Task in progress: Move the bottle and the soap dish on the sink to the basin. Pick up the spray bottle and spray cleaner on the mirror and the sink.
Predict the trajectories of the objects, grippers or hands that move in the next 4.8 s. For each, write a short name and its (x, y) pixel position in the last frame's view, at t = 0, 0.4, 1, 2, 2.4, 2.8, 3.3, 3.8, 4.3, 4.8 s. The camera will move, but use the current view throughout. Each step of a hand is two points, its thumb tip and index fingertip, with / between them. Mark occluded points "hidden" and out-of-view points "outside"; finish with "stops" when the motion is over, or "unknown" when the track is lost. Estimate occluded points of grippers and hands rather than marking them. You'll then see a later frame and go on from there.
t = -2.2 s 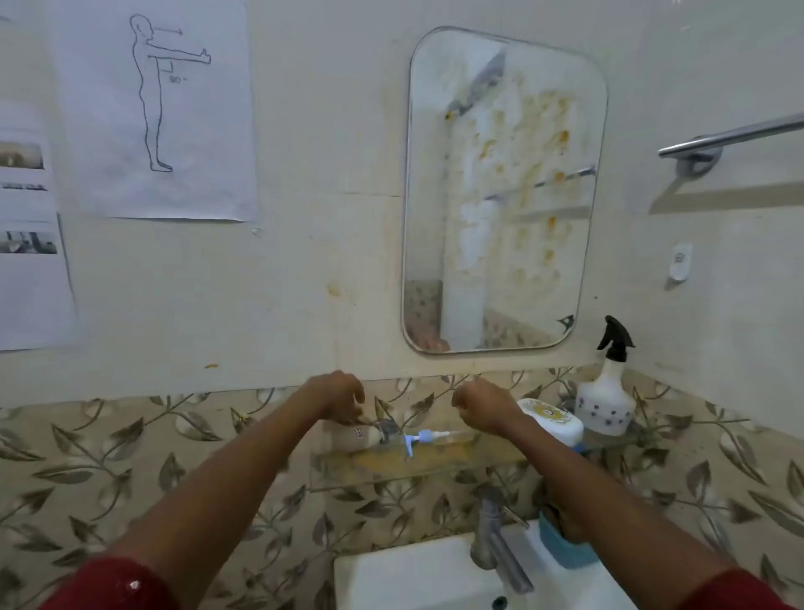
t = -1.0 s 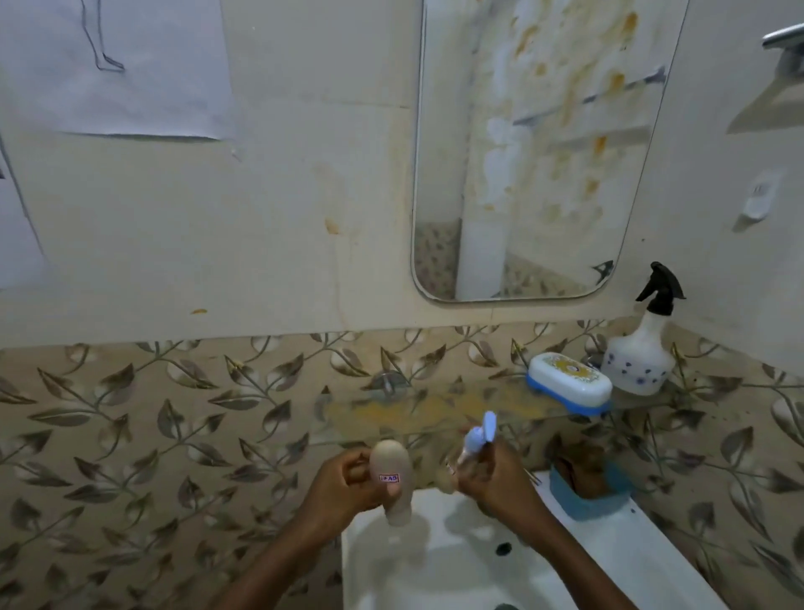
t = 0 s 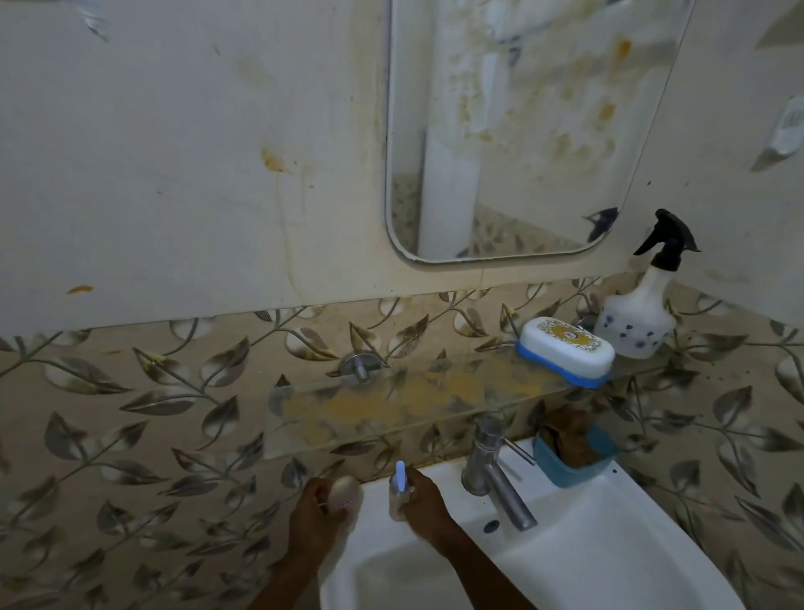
white and blue soap dish: (565, 350) (565, 350) (564, 349) (476, 490) (447, 483) (463, 495) (463, 495) hidden hidden hidden
white spray bottle with black trigger: (638, 309) (638, 309) (638, 309) (638, 309) (638, 309) (638, 309) (634, 312) (663, 260) (612, 133) (656, 141)
left hand: (352, 516)/(337, 493) (351, 523)/(338, 486) (375, 456)/(377, 452) (384, 461)/(391, 458) (381, 467)/(392, 475) (432, 475)/(447, 466) (512, 348)/(528, 351) (499, 279)/(517, 261) (659, 203)/(574, 98) (569, 55)/(520, 81)
right hand: (398, 493)/(392, 490) (389, 487)/(391, 489) (582, 372)/(593, 345) (451, 525)/(503, 486) (429, 503)/(468, 475) (489, 494)/(493, 483) (649, 270)/(683, 266) (672, 199)/(679, 191) outside outside

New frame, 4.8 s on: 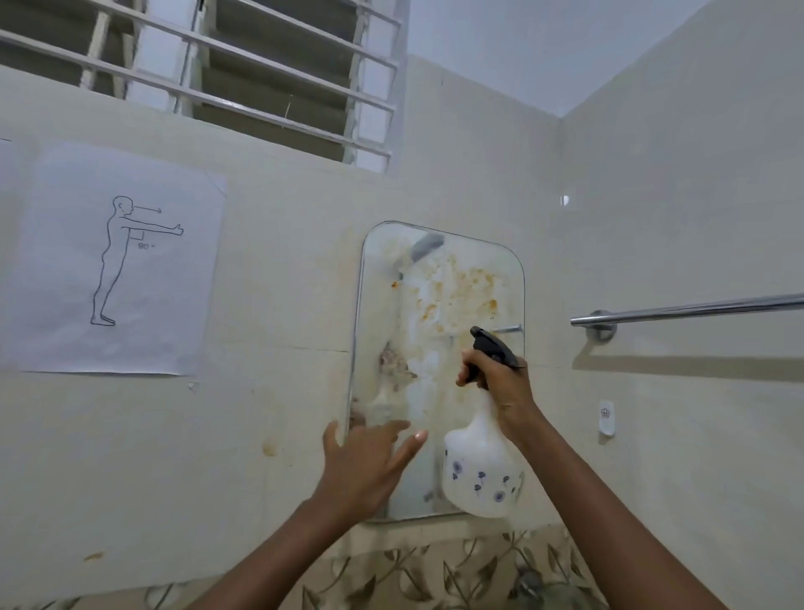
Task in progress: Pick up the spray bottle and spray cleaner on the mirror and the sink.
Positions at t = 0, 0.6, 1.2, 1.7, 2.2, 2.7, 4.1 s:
white spray bottle with black trigger: (482, 453) (539, 486) (568, 532) (591, 583) outside (592, 528) outside
left hand: (417, 427)/(411, 419) (332, 436)/(326, 405) (335, 451)/(333, 418) (326, 469)/(329, 441) (322, 482)/(326, 453) (323, 491)/(326, 464) outside
right hand: (463, 354)/(464, 363) (495, 379)/(492, 389) (524, 403)/(522, 429) (574, 450)/(573, 470) (528, 483)/(524, 512) (594, 407)/(588, 423) outside

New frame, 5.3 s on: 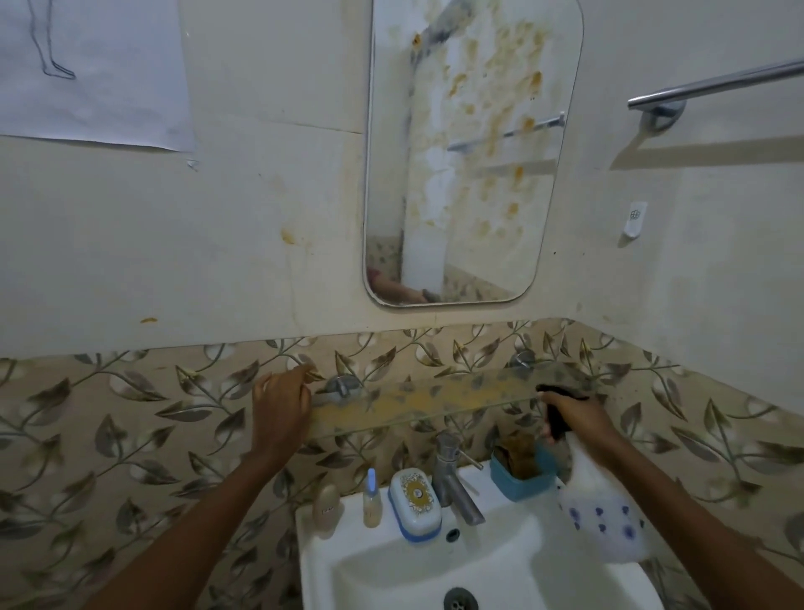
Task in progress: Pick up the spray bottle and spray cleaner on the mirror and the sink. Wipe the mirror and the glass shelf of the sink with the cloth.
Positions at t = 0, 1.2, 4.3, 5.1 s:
white spray bottle with black trigger: (598, 501) (536, 538) hidden hidden
brown cloth: (519, 455) (519, 455) (401, 288) (407, 223)
left hand: (297, 389)/(310, 372) (319, 394)/(323, 384) (347, 185)/(368, 153) (350, 181)/(370, 145)
right hand: (542, 397)/(540, 414) (515, 472)/(520, 458) (379, 280)/(390, 270) (378, 212)/(399, 179)

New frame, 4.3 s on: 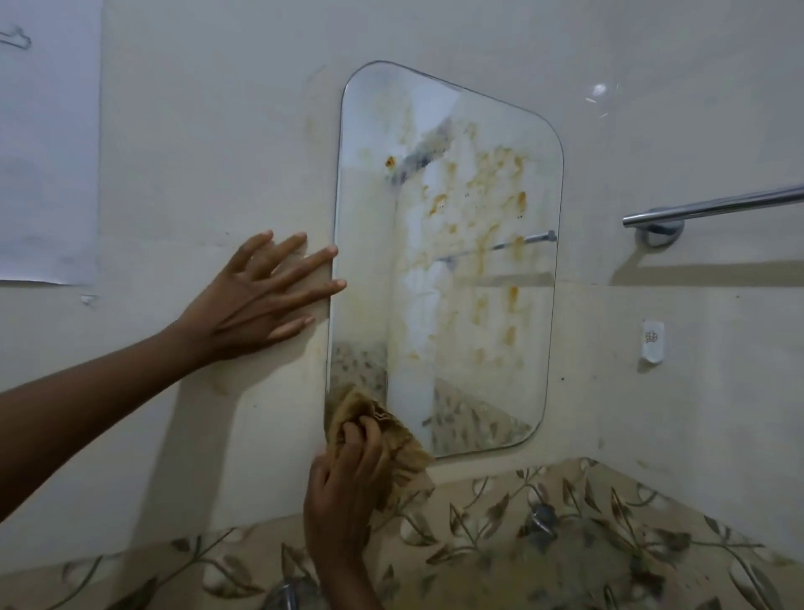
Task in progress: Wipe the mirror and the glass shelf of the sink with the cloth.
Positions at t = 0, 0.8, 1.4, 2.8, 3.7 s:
brown cloth: (377, 440) (384, 359) (534, 373) (540, 339) (380, 251)
left hand: (306, 315)/(334, 277) (310, 311)/(336, 269) (310, 313)/(333, 269) (307, 224)/(330, 190) (304, 204)/(314, 158)
right hand: (348, 432)/(363, 416) (345, 347)/(373, 306) (531, 345)/(558, 341) (534, 307)/(562, 303) (328, 248)/(332, 198)

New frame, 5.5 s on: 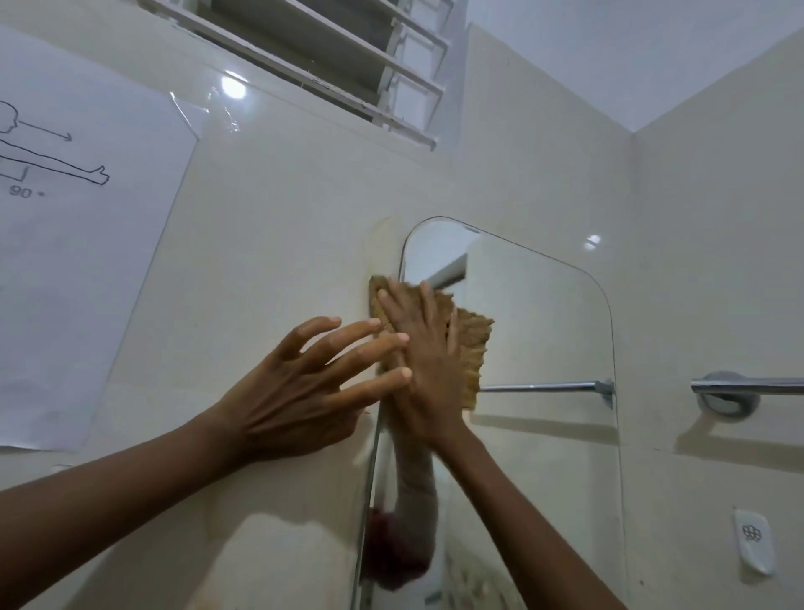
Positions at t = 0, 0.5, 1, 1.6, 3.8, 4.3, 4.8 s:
brown cloth: (433, 342) outside (614, 533) (514, 275) hidden outside outside
left hand: (357, 385)/(402, 354) (356, 394)/(377, 369) (358, 394)/(379, 372) (355, 401)/(375, 371) unknown
right hand: (382, 330)/(380, 281) outside (603, 498)/(621, 477) (485, 241)/(492, 211) unknown

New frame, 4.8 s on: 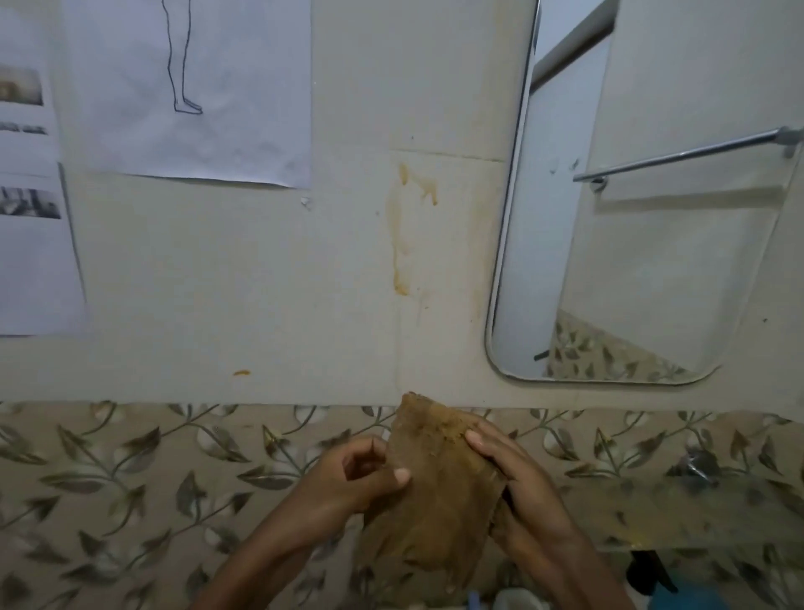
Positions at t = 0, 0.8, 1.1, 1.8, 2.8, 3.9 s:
brown cloth: (430, 497) (410, 551) (405, 531) (422, 521) (499, 515) (628, 551)
left hand: (410, 470)/(400, 476) (373, 538)/(362, 482) (350, 486)/(338, 450) (348, 483)/(365, 482) (422, 479)/(436, 471) (419, 482)/(436, 478)
right hand: (462, 432)/(433, 414) (445, 528)/(448, 524) (431, 477)/(429, 458) (366, 518)/(371, 469) (463, 500)/(465, 458) (610, 520)/(590, 483)

